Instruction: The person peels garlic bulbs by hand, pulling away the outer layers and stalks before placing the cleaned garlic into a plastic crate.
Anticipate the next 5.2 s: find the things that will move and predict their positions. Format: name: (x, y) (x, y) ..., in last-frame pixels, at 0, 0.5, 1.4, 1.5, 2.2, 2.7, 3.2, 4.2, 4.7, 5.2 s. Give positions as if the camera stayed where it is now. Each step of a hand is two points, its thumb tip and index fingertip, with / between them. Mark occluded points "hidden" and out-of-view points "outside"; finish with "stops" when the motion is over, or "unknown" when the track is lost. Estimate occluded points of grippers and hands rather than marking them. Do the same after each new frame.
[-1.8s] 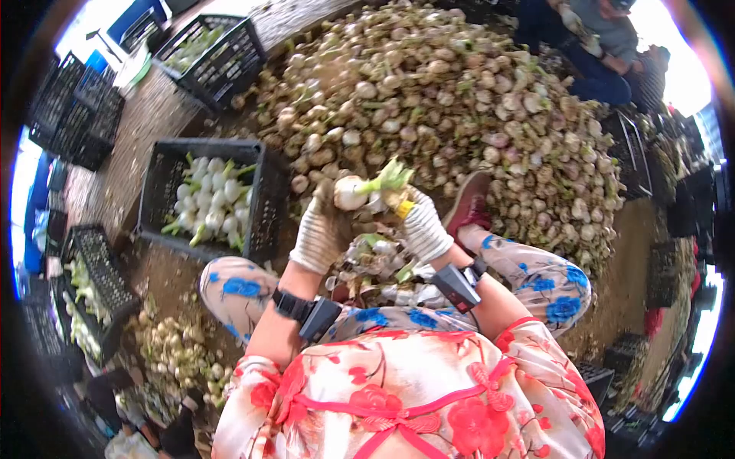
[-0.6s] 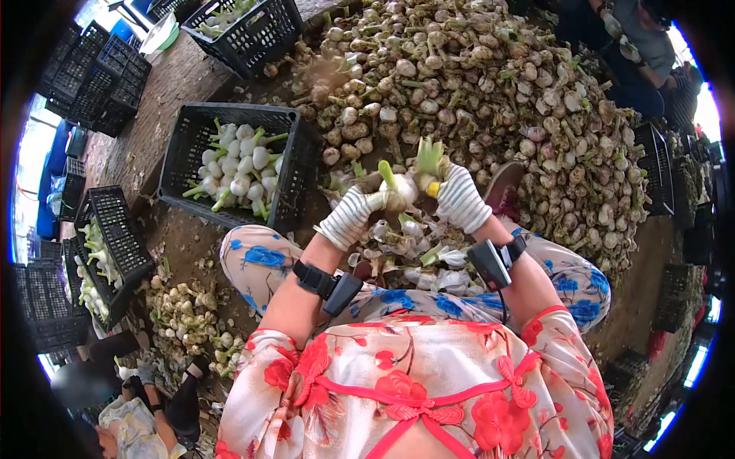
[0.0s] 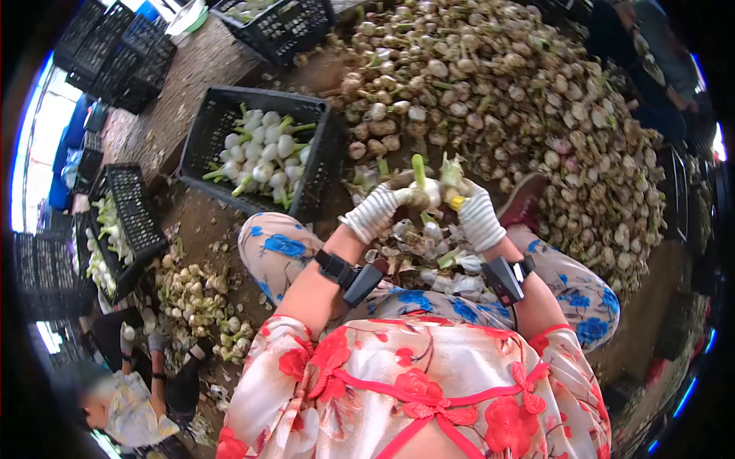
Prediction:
garlic bulb with green stalk: (425, 193) (413, 184) (405, 192) (405, 193) (403, 187) (381, 173) (308, 155) stops
garlic bulb with green stalk: hidden hidden hidden hidden hidden hidden hidden hidden (398, 147) (434, 186)
left hand: (421, 192)/(433, 182) (401, 171)/(407, 163) (401, 162)/(403, 156) (406, 166)/(407, 157) (388, 155)/(397, 145) (350, 147)/(361, 144) (346, 140)/(347, 143) (393, 152)/(395, 152) (387, 144)/(401, 140) (416, 158)/(441, 167)
right hand: (442, 192)/(440, 180) (437, 200)/(442, 198) (436, 183)/(431, 188) (423, 188)/(430, 187) (432, 178)/(424, 189) (430, 227)/(430, 220) (443, 199)/(448, 198) (420, 125)/(422, 113) (428, 131)/(420, 135) (455, 179)/(449, 175)

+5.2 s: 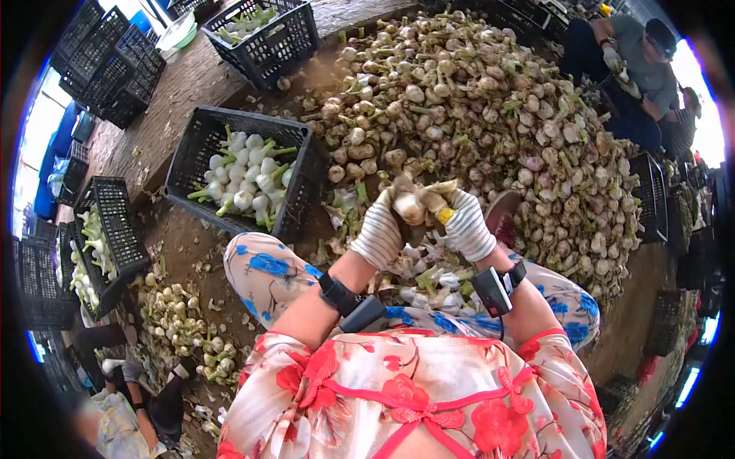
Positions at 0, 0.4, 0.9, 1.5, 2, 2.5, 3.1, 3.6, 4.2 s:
garlic bulb with green stalk: (409, 205) (405, 201) (382, 186) (397, 195) (405, 207) (391, 207) (385, 200) (393, 205) (398, 213)
left hand: (392, 180)/(415, 188) (413, 205)/(413, 192) (373, 185)/(386, 182) (396, 198)/(406, 186) (420, 232)/(410, 185) (369, 186)/(404, 193) (387, 197)/(386, 190) (388, 217)/(394, 188) (397, 219)/(405, 199)
right hand: (429, 199)/(423, 195) (433, 196)/(429, 189) (435, 187)/(435, 178) (428, 194)/(422, 178) (427, 187)/(418, 190) (410, 198)/(402, 199) (409, 194)/(401, 192) (429, 183)/(433, 183) (418, 203)/(421, 203)

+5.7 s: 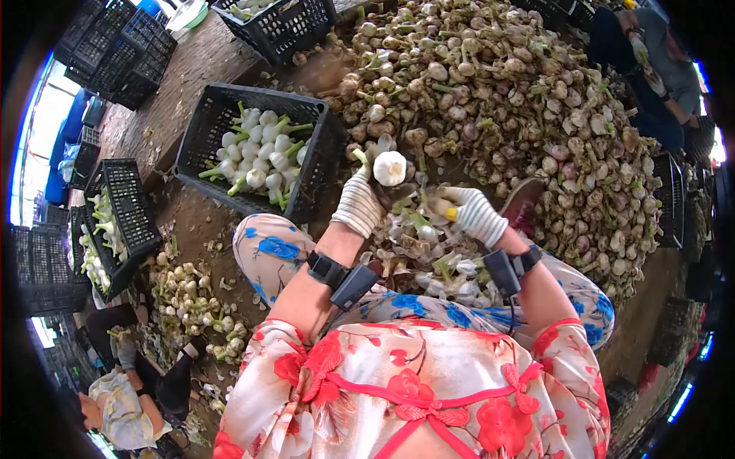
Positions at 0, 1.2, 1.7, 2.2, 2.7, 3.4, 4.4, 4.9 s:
large garlic bulb with green stalk: hidden hidden (403, 166) (426, 200) (431, 192) (417, 181) (367, 149) (395, 164)
left hand: (365, 153)/(392, 154) (339, 131)/(341, 130) (386, 155)/(381, 138) (394, 160)/(423, 167) (389, 193)/(439, 186) (409, 182)/(425, 173) (320, 134)/(361, 132) (368, 143)/(387, 148)
right hand: (434, 207)/(437, 209) (414, 145)/(412, 128) (402, 142)/(397, 150) (436, 188)/(431, 182) (449, 173)/(448, 166) (455, 177)/(445, 168) (513, 193)/(504, 190) (434, 188)/(430, 183)

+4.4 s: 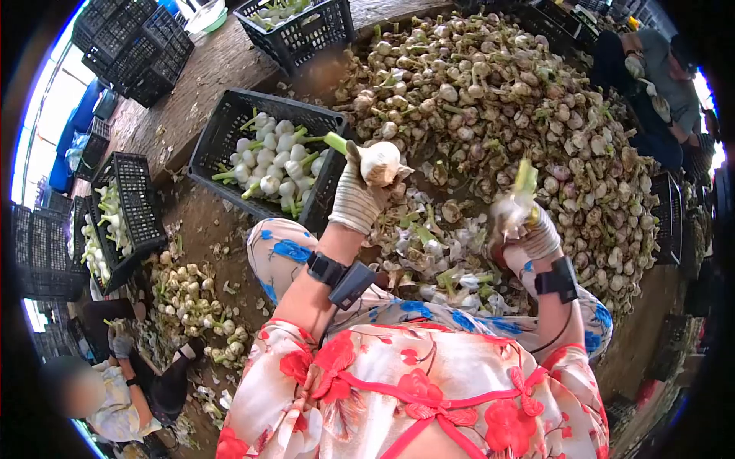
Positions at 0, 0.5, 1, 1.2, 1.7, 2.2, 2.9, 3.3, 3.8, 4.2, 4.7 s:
large garlic bulb with green stalk: (380, 163) (405, 179) (412, 187) (410, 189) (281, 144) (265, 161) stops
garlic bulb with green stalk: hidden hidden hidden hidden hidden hidden (423, 176) (438, 195) (428, 196) (420, 184) (421, 194)
left hand: (345, 144)/(382, 145) (386, 156)/(403, 162) (394, 166)/(408, 175) (395, 162)/(407, 170) (282, 157)/(308, 160) (406, 178)/(408, 178) (417, 180)/(414, 169) (416, 179)/(437, 182) (413, 172)/(432, 179) (434, 199)/(407, 159) (410, 178)/(424, 187)
right hand: (518, 206)/(509, 204) (449, 197)/(445, 193) (429, 206)/(429, 187) (471, 178)/(473, 175) (445, 202)/(444, 203) (467, 220)/(474, 212) (443, 170)/(437, 176) (452, 185)/(446, 185) (452, 185)/(452, 173) (441, 179)/(440, 168) (451, 184)/(443, 183)

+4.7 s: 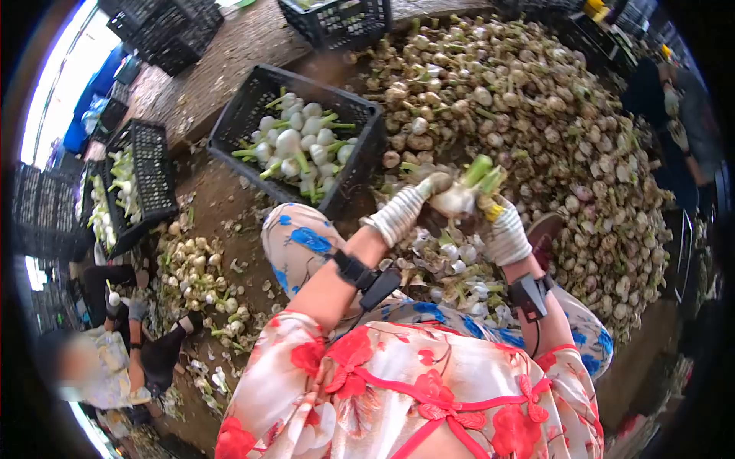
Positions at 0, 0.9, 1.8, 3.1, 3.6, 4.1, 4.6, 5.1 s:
garlic bulb with green stalk: (454, 200) (429, 181) (339, 122) (325, 105) stops
left hand: (444, 182)/(455, 192) (414, 168)/(412, 160) (328, 137)/(355, 135) (471, 230)/(452, 187) (438, 169)/(464, 185) (446, 207)/(451, 176) (452, 214)/(452, 183) (447, 186)/(448, 174)
right hand: (483, 192)/(474, 190) (479, 199)/(480, 199) (478, 222)/(487, 226) (472, 194)/(463, 195) (487, 201)/(483, 191) (490, 179)/(478, 173) (472, 205)/(474, 197) (476, 190)/(476, 185)

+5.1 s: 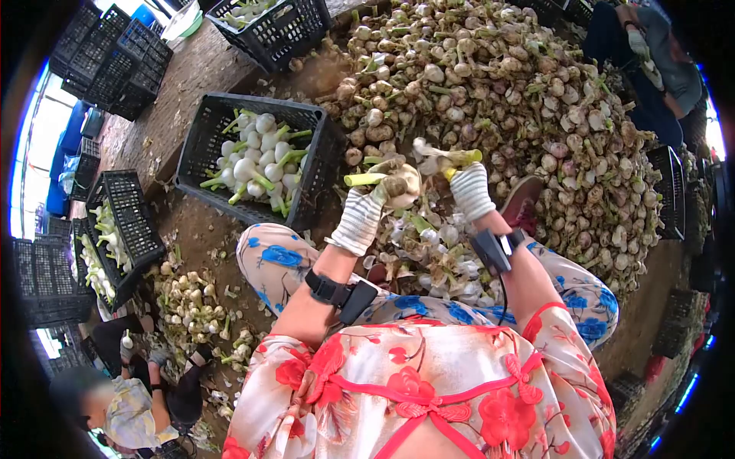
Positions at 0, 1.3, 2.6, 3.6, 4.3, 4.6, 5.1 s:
garlic bulb with green stalk: (401, 186) (399, 192) (393, 186) (371, 179) (376, 181) (387, 182) (371, 177)
left hand: (395, 177)/(397, 164) (398, 175)/(401, 158) (376, 157)/(387, 150) (347, 154)/(366, 155) (350, 150)/(373, 156) (371, 154)/(382, 160) (337, 150)/(352, 155)
right hand: (436, 172)/(436, 167) (417, 176)/(416, 191) (414, 174)/(416, 192) (392, 256)/(402, 244) (402, 247)/(401, 240) (401, 205)/(403, 185) (425, 221)/(424, 212)

